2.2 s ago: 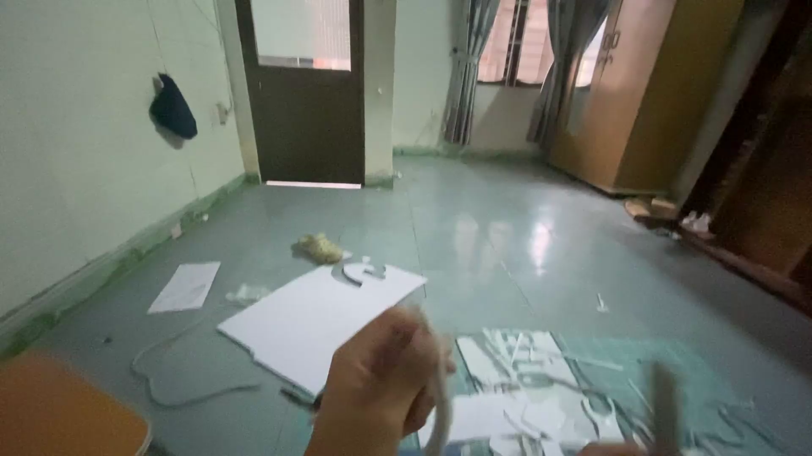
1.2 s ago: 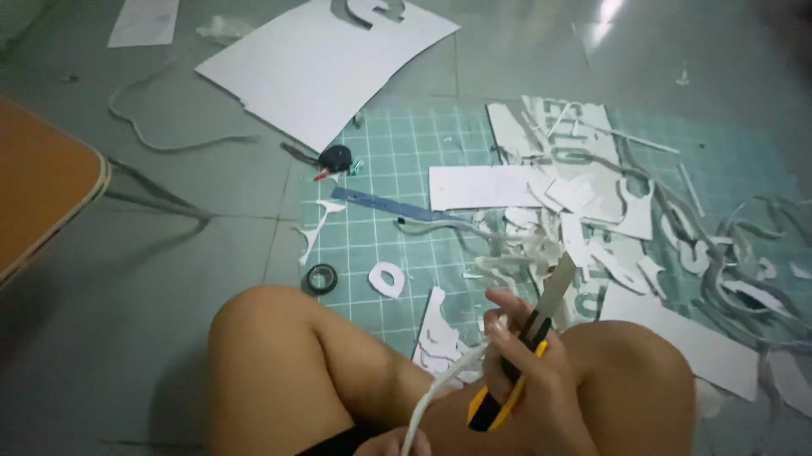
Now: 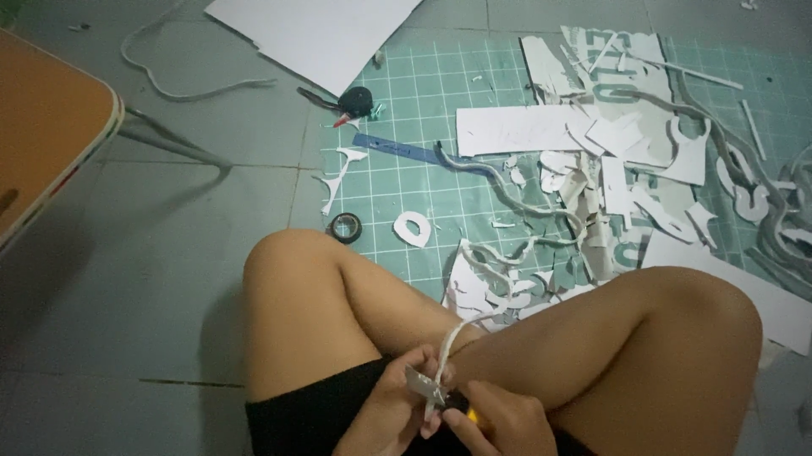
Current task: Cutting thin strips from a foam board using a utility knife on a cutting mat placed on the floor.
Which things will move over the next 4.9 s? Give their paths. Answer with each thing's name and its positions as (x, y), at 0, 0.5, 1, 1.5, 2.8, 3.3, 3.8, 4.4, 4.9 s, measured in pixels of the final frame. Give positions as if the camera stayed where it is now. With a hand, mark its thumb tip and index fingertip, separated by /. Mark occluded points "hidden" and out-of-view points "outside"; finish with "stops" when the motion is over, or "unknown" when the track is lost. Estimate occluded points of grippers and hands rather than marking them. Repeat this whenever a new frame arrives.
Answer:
yellow and black utility knife: (454, 400) (452, 391) (456, 382) (452, 378) (456, 377) (463, 371) (487, 339) (478, 320) (563, 366)
long white flexible strip: (505, 276) (503, 283) (496, 280) (484, 284) (482, 291) (478, 289) (491, 272) (497, 247) (497, 261)
left hand: (442, 370)/(439, 374) (431, 348)/(438, 360) (429, 351)/(439, 354) (426, 353)/(439, 346) (432, 347)/(443, 352) (431, 348)/(444, 354) (440, 350)/(450, 376) (462, 366)/(478, 376) (483, 365)/(490, 376)
right hand: (447, 410)/(466, 422) (448, 404)/(454, 386) (450, 393)/(471, 399) (444, 389)/(461, 398) (448, 384)/(466, 403) (458, 382)/(457, 371) (465, 335)/(457, 338) (477, 345)/(480, 314) (554, 374)/(539, 358)

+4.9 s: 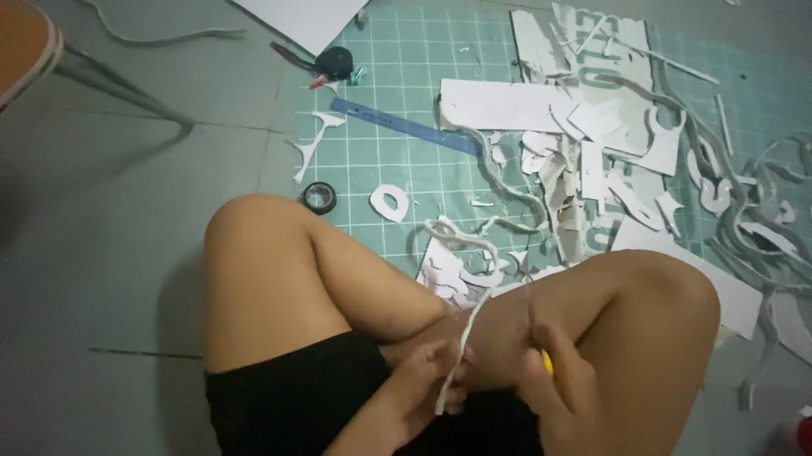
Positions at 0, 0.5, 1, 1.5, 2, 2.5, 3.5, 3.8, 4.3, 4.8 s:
yellow and black utility knife: (540, 351) (480, 409) (488, 393) (484, 384) (481, 379) (480, 384) (481, 384) (479, 383) (479, 376) (480, 371)
long white flexible strip: (480, 244) (482, 244) (498, 252) (510, 260) (502, 264) (513, 265) (507, 263) (505, 266) stops
left hand: (461, 348)/(467, 358) (456, 343)/(461, 362) (456, 359)/(468, 369) (456, 364)/(464, 376) (456, 369)/(466, 377) (453, 376)/(468, 366) (454, 362)/(466, 365) (446, 369)/(464, 357) (451, 363)/(466, 363) (453, 359)/(462, 373)
right hand: (532, 359)/(517, 343) (479, 429)/(487, 397) (484, 404)/(499, 406) (478, 391)/(492, 403) (475, 388)/(493, 395) (475, 399)/(493, 392) (471, 392)/(490, 397) (474, 391)/(498, 405) (472, 380)/(487, 402) (473, 382)/(495, 394)

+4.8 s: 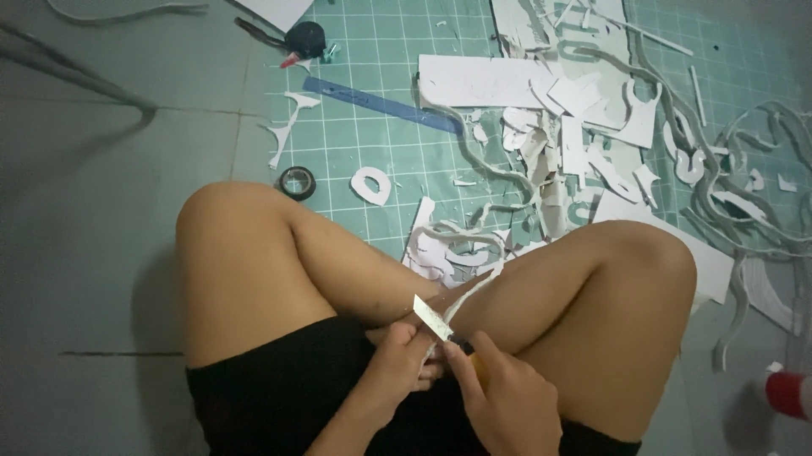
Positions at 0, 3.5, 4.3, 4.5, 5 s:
yellow and black utility knife: (462, 345) (500, 340) (453, 345) stops
left hand: (435, 333)/(444, 346) (425, 312)/(434, 332) (424, 336)/(430, 339) (418, 347)/(431, 335) (424, 333)/(431, 339)
right hand: (456, 355)/(477, 366) (483, 358)/(488, 355) (451, 354)/(470, 364) stops

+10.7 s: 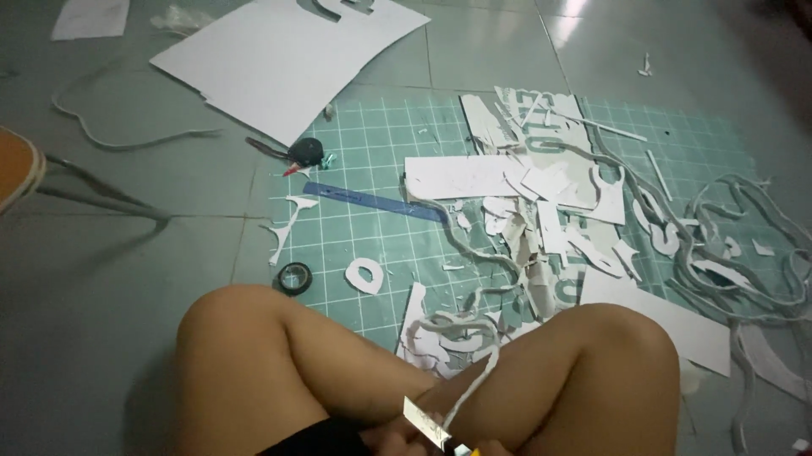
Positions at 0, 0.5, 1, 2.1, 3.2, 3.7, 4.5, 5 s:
yellow and black utility knife: hidden hidden (473, 430) (462, 440) (461, 433) (460, 429) (459, 437) (460, 428)

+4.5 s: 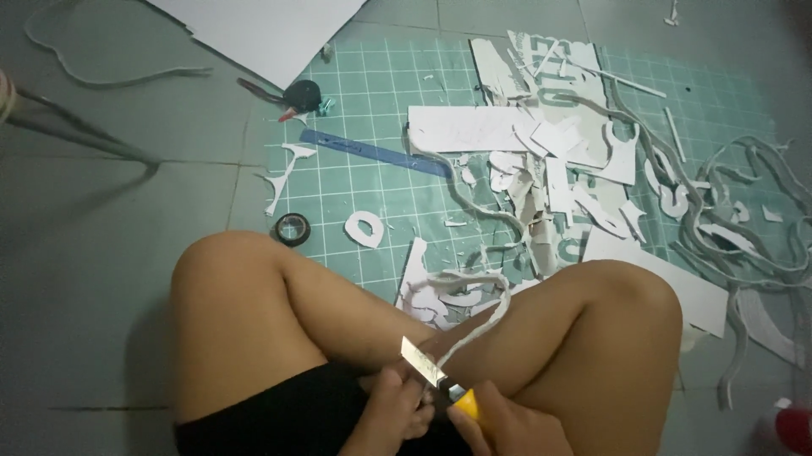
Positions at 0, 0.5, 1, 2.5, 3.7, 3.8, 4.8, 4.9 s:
yellow and black utility knife: (453, 391) (454, 383) (464, 372) (452, 388) (460, 373) (452, 387) (454, 377) (454, 377)
left hand: (426, 374)/(435, 371) (426, 376)/(432, 379) (422, 364)/(428, 394) (424, 384)/(431, 382) (420, 358)/(425, 384) (427, 365)/(430, 381) stops
right hand: (459, 415)/(476, 402) (459, 406)/(479, 401) (468, 399)/(486, 400) (461, 418)/(472, 384) (466, 403)/(486, 398) (459, 411)/(473, 404) (459, 404)/(476, 394) (460, 404)/(479, 396)

